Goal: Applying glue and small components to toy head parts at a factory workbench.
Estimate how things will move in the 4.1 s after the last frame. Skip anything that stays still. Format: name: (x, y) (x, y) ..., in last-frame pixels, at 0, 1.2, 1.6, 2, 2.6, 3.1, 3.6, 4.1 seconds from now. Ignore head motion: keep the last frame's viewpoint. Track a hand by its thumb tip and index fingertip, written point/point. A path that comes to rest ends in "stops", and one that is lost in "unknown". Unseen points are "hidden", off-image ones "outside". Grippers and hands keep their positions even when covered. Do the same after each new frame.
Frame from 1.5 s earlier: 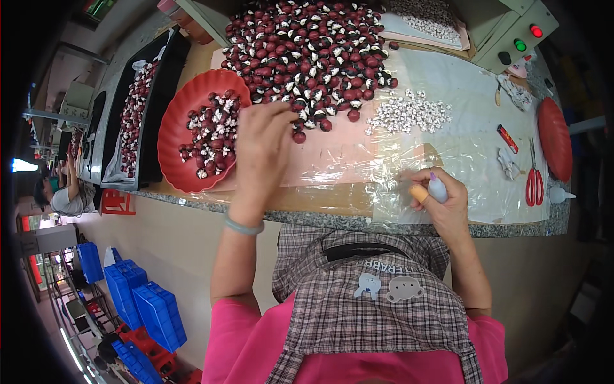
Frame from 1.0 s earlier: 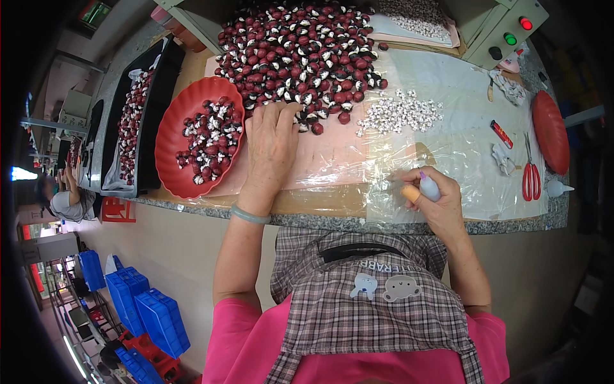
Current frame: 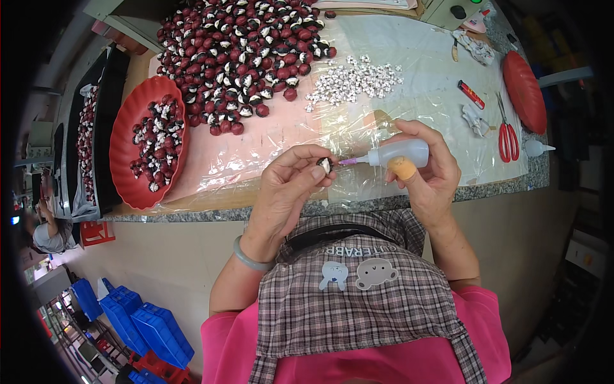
glue bottle with purple nozzle: (397, 154) (409, 141) (409, 109) (404, 99) (392, 103) (389, 147) (383, 164) (381, 163)
maroon, black and white toy head: (324, 165) (321, 166) (321, 162) (321, 162) (324, 162) (333, 165) (338, 171) (328, 165)
small white toy component: hidden hidden hidden hidden hidden (352, 162) (346, 168) (337, 164)
left hand: (319, 168)/(325, 152) (317, 168)/(323, 149) (318, 165)/(326, 149) (318, 165)/(326, 151) (320, 167)/(329, 149) (331, 172)/(334, 153) (340, 180)/(341, 157) (325, 174)/(328, 153)
right hand: (389, 162)/(398, 124) (404, 151)/(411, 109) (403, 115)/(401, 95) (390, 105)/(391, 90) (393, 112)/(396, 97) (361, 156)/(358, 154) (355, 168)/(354, 164) (355, 168)/(351, 153)

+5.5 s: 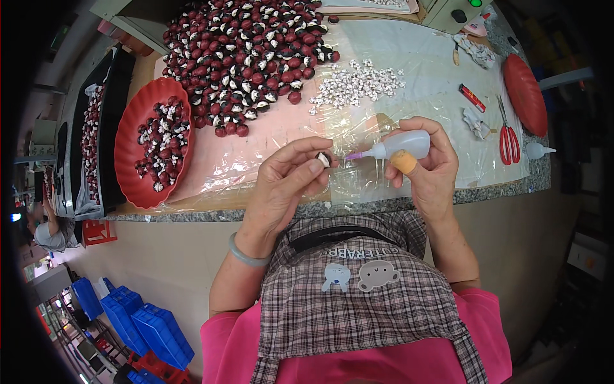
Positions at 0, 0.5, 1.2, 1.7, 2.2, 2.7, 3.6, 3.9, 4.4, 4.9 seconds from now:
glue bottle with purple nozzle: (401, 146) (400, 159) (397, 164) (395, 121) (371, 111) (380, 119) (368, 170) (370, 163) (391, 160) (392, 150)
maroon, black and white toy head: (323, 159) (328, 164) (328, 165) (307, 157) (308, 156) (310, 155) (330, 166) (329, 159) hidden hidden
small white toy component: hidden hidden hidden hidden hidden (354, 133) (337, 166) (337, 158) hidden hidden
left hand: (319, 163)/(328, 147) (322, 167)/(331, 151) (323, 168)/(333, 152) (303, 162)/(309, 143) (304, 160)/(310, 144) (307, 159)/(315, 143) (331, 173)/(336, 157) (325, 163)/(331, 151) (292, 102)/(288, 90) (297, 139)/(312, 133)
right hand: (395, 153)/(401, 118) (401, 162)/(408, 122) (386, 171)/(399, 132) (391, 130)/(393, 110) (369, 117)/(366, 104) (361, 134)/(360, 129) (347, 175)/(348, 162) (347, 168)/(345, 152) (365, 163)/(364, 149) (379, 160)/(384, 138)

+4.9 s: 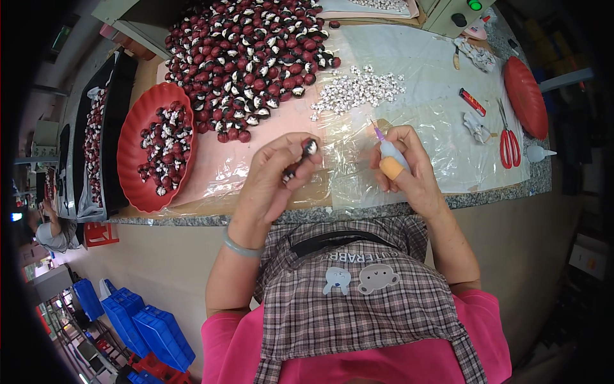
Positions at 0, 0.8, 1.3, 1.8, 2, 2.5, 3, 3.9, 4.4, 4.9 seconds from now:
glue bottle with purple nozzle: (392, 156) (405, 157) (401, 167) (395, 173) (396, 172) (371, 134) (323, 117) (366, 163) (363, 178) (387, 160)
maroon, black and white toy head: (309, 147) (331, 168) (332, 170) (334, 172) (332, 172) (298, 168) (277, 173) (321, 172) (322, 172) hidden
left hand: (299, 145)/(313, 139) (324, 164)/(334, 152) (324, 169)/(335, 157) (326, 171)/(337, 159) (324, 169)/(338, 160) (288, 164)/(305, 154) (272, 177)/(285, 160) (322, 182)/(327, 164) (326, 179)/(327, 162) (243, 150)/(244, 142)
right hand: (380, 165)/(384, 144) (398, 160)/(407, 124) (389, 174)/(402, 132) (382, 178)/(396, 134) (383, 180)/(395, 139) (364, 143)/(366, 123) (322, 126)/(321, 110) (339, 171)/(338, 166) (334, 174)/(340, 168) (359, 163)/(355, 150)

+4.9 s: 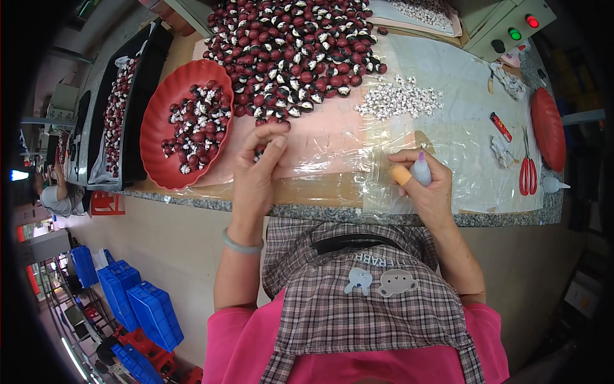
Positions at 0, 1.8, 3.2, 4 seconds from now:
glue bottle with purple nozzle: (421, 171) (432, 163) (436, 151) (403, 131)
maroon, black and white toy head: hidden (355, 170) (343, 168) (339, 162)
left hand: (281, 140)/(283, 132) (347, 166)/(361, 156) (338, 167)/(348, 156) (334, 164)/(345, 150)
right hand: (394, 170)/(391, 156) (423, 168)/(434, 134) (431, 161)/(439, 137) (401, 133)/(399, 121)

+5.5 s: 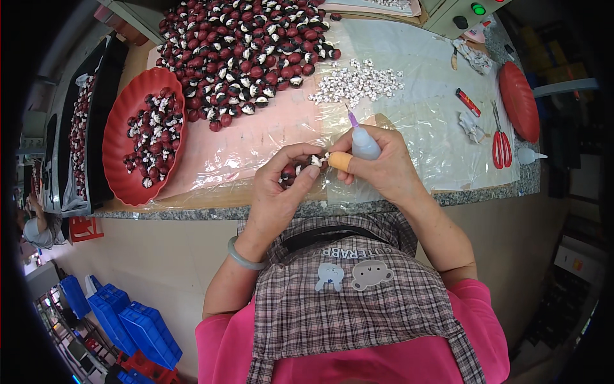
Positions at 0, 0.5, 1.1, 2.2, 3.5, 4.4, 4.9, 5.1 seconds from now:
glue bottle with purple nozzle: (364, 143) (360, 158) (380, 152) (396, 149) (396, 159) (362, 116) (384, 122) (384, 137)
small white toy component: hidden hidden hidden hidden hidden hidden (353, 138) (349, 149)
left hand: (315, 169)/(317, 151) (316, 170)/(319, 150) (160, 136)/(155, 115) (308, 160)/(315, 141) (312, 164)/(320, 148) (301, 159)/(309, 142) (314, 160)/(321, 143) (322, 163)/(327, 145)
right hand: (335, 157)/(334, 152) (330, 165)/(333, 161) (352, 161)/(347, 147) (383, 157)/(391, 128) (386, 167)/(397, 132) (355, 124)/(357, 109) (360, 137)/(356, 132) (357, 150)/(354, 144)

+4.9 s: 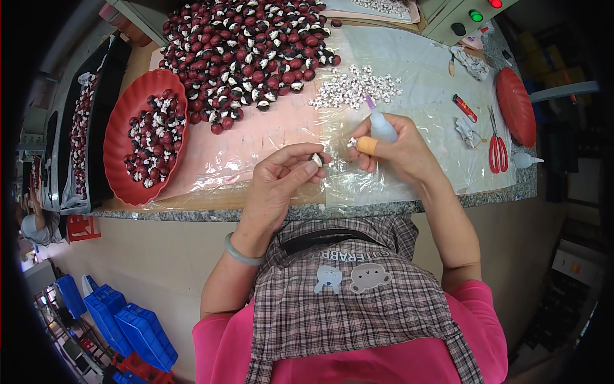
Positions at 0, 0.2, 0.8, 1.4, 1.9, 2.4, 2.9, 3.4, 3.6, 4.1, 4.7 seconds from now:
glue bottle with purple nozzle: (382, 127) (381, 142) (368, 172) (380, 162) (385, 155) (396, 145) (400, 160) (395, 162) (394, 163) (405, 148) (370, 111)
maroon, black and white toy head: (316, 159) (324, 162) (329, 168) hidden hidden hidden hidden hidden hidden hidden hidden
maroon, black and white toy head: hidden hidden hidden hidden (290, 131) (319, 157) (326, 164) (327, 166) (328, 167) (317, 161) (312, 156)
small white toy component: (351, 142) (347, 154) (336, 166) hidden hidden hidden hidden hidden hidden hidden hidden
left hand: (314, 164)/(320, 147) (321, 167)/(326, 149) (329, 176)/(331, 157) (259, 119)/(262, 104) (288, 137)/(287, 127) (314, 158)/(324, 142) (319, 167)/(329, 151) (322, 167)/(331, 152) (324, 170)/(333, 155) (311, 165)/(320, 148) (305, 159)/(314, 145)
right hand: (359, 142)/(355, 137) (356, 154)/(352, 149) (340, 172)/(346, 167) (356, 166)/(352, 151) (373, 162)/(376, 140) (393, 149)/(391, 128) (400, 161)/(405, 122) (394, 164)/(400, 125) (389, 168)/(398, 129) (400, 155)/(408, 129) (369, 117)/(365, 100)

